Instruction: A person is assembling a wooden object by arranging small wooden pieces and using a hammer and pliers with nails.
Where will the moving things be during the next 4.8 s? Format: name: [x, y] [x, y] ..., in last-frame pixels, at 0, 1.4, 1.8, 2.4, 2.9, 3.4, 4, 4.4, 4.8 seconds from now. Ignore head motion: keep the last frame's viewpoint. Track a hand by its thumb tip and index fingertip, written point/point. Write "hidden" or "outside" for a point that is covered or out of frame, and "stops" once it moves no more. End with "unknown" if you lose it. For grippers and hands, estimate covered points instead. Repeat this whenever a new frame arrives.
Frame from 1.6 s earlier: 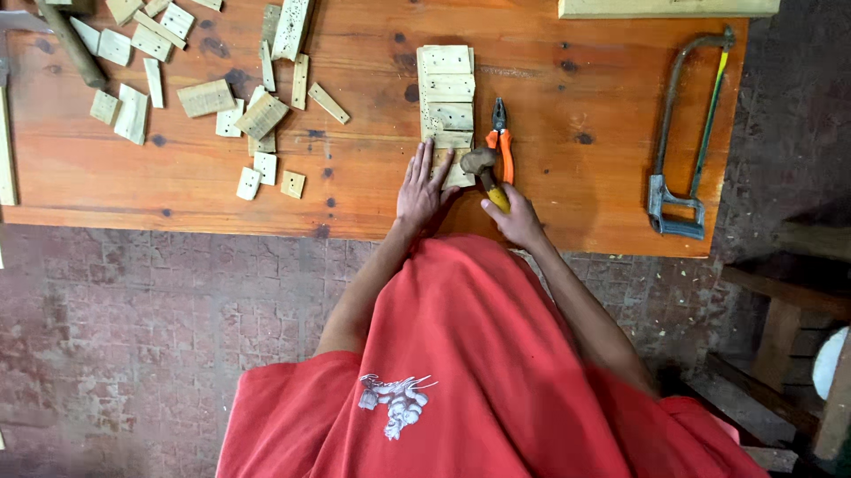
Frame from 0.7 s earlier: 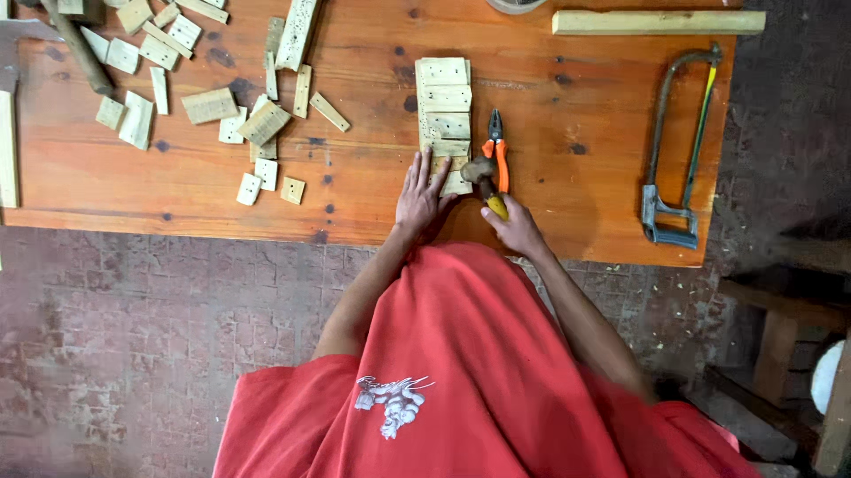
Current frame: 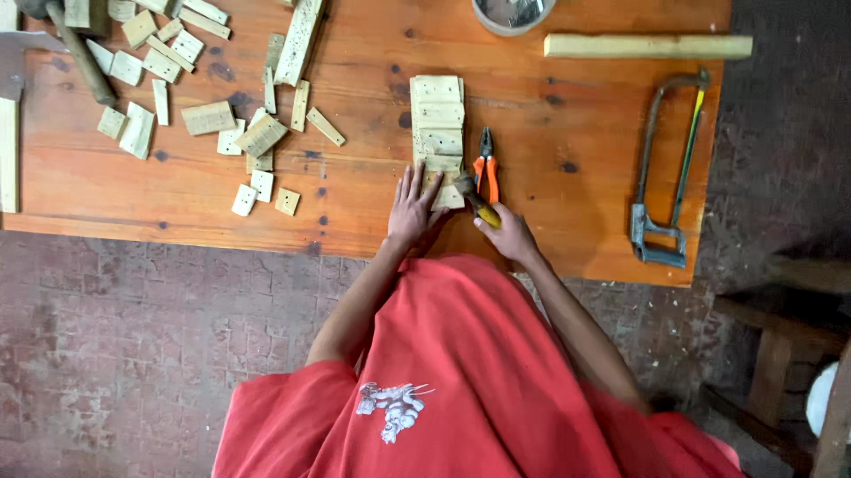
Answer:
hammer with yellow handle: [476, 200] [525, 143] [525, 143] [525, 143] [525, 143] [525, 143] [525, 143] [523, 139] [531, 132]
small metal nail: hidden hidden hidden hidden hidden [476, 78] [454, 164] [416, 190] [423, 194]
left hand: [450, 210]/[443, 172] [476, 63]/[475, 59] [477, 30]/[478, 27] [473, 21]/[470, 20] [471, 31]/[472, 35] [471, 87]/[468, 78] [453, 164]/[451, 160] [415, 187]/[413, 184] [422, 194]/[421, 191]
right hand: [475, 222]/[486, 214] [529, 44]/[534, 39] [518, 15]/[519, 16] [510, 24]/[515, 24] [512, 18]/[510, 28] [481, 81]/[481, 73] [477, 161]/[473, 155] [515, 169]/[538, 155] [523, 150]/[542, 149]

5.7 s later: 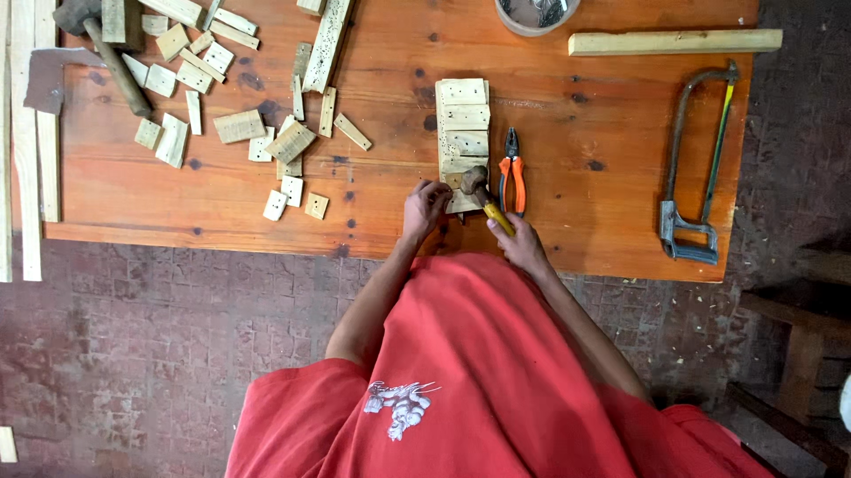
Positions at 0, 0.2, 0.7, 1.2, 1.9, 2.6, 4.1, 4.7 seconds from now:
left hand: [451, 194]/[450, 191] [452, 195]/[452, 192] [446, 193]/[446, 190] [441, 192]/[440, 188] [449, 197]/[450, 193] [449, 197]/[447, 191] [458, 215]/[439, 179] [462, 212]/[444, 170]

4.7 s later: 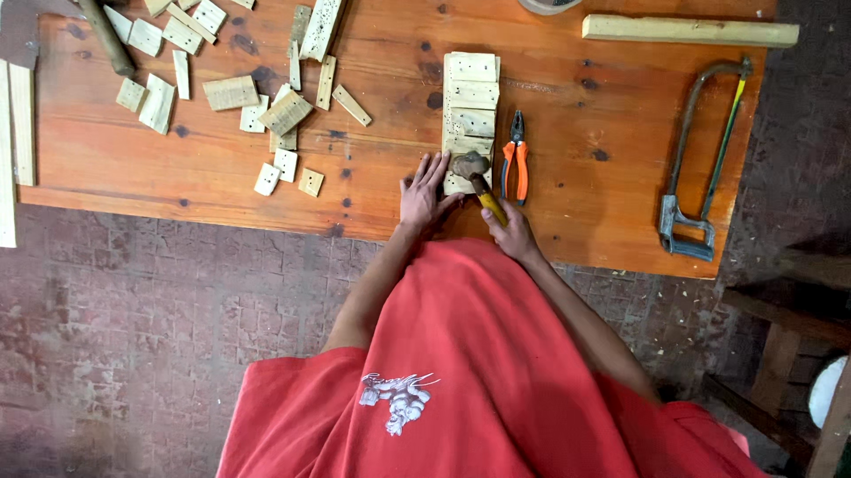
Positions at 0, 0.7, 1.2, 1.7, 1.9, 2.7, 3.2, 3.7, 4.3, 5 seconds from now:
hammer with yellow handle: [481, 186] [477, 189] [478, 185] [476, 186] [482, 177] [492, 175] [564, 160] [565, 166] [570, 133] [570, 133]
slatted wooden assembly: [469, 123] [469, 123] [469, 123] [469, 123] [469, 123] [469, 123] [469, 123] [469, 123] [470, 120] [469, 21]
left hand: [465, 198]/[449, 153] [465, 195]/[448, 151] [464, 194]/[448, 150] [465, 194]/[449, 150] [464, 193]/[447, 151] [466, 194]/[448, 150] [477, 202]/[439, 152] [475, 195]/[442, 150] [467, 196]/[441, 144] [462, 103]/[438, 43]
right hand: [483, 208]/[487, 211] [475, 205]/[482, 215] [480, 210]/[486, 218] [476, 201]/[482, 211] [485, 201]/[482, 207] [498, 198]/[492, 202] [560, 193]/[574, 183] [551, 199]/[571, 187] [475, 191]/[492, 144] [466, 100]/[488, 45]

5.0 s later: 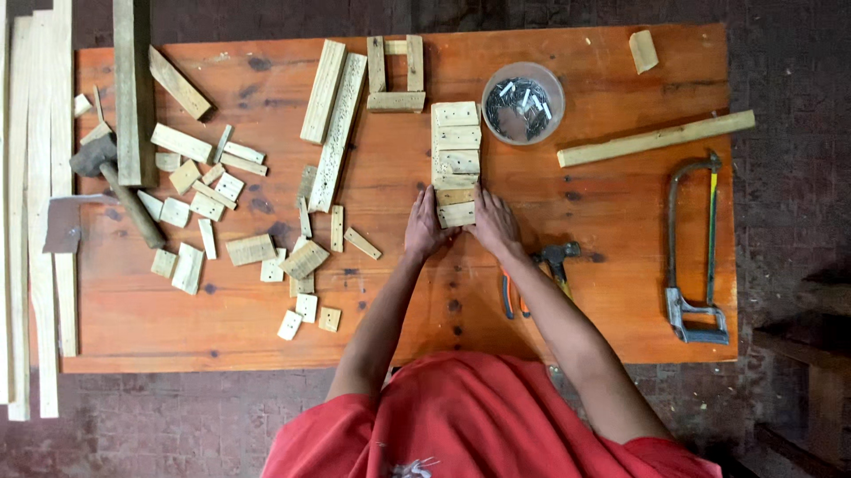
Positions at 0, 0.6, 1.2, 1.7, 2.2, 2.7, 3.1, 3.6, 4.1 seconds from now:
hammer with yellow handle: [557, 268] [557, 268] [557, 268] [557, 268] [557, 268] [557, 268] [559, 275] [527, 269] [519, 264]
orange-handled pliers: [513, 289] [513, 289] [508, 273] [505, 257] [511, 177] [518, 175] stops
slatted wooden assembly: [456, 163] [451, 108] stops
left hand: [461, 231]/[432, 183] [457, 178]/[427, 139] [458, 230]/[454, 210] [462, 268]/[467, 263] [455, 266]/[456, 263] [450, 264]/[453, 263] [465, 274]/[467, 272] [466, 283]/[470, 282] [484, 280]/[486, 279]
right hand: [464, 229]/[477, 182] [460, 173]/[471, 124] [491, 247]/[513, 228] [495, 268]/[513, 248] [506, 188]/[506, 166] [518, 196]/[533, 170] [547, 283]/[573, 280] [517, 275]/[532, 271] [506, 275]/[522, 268]

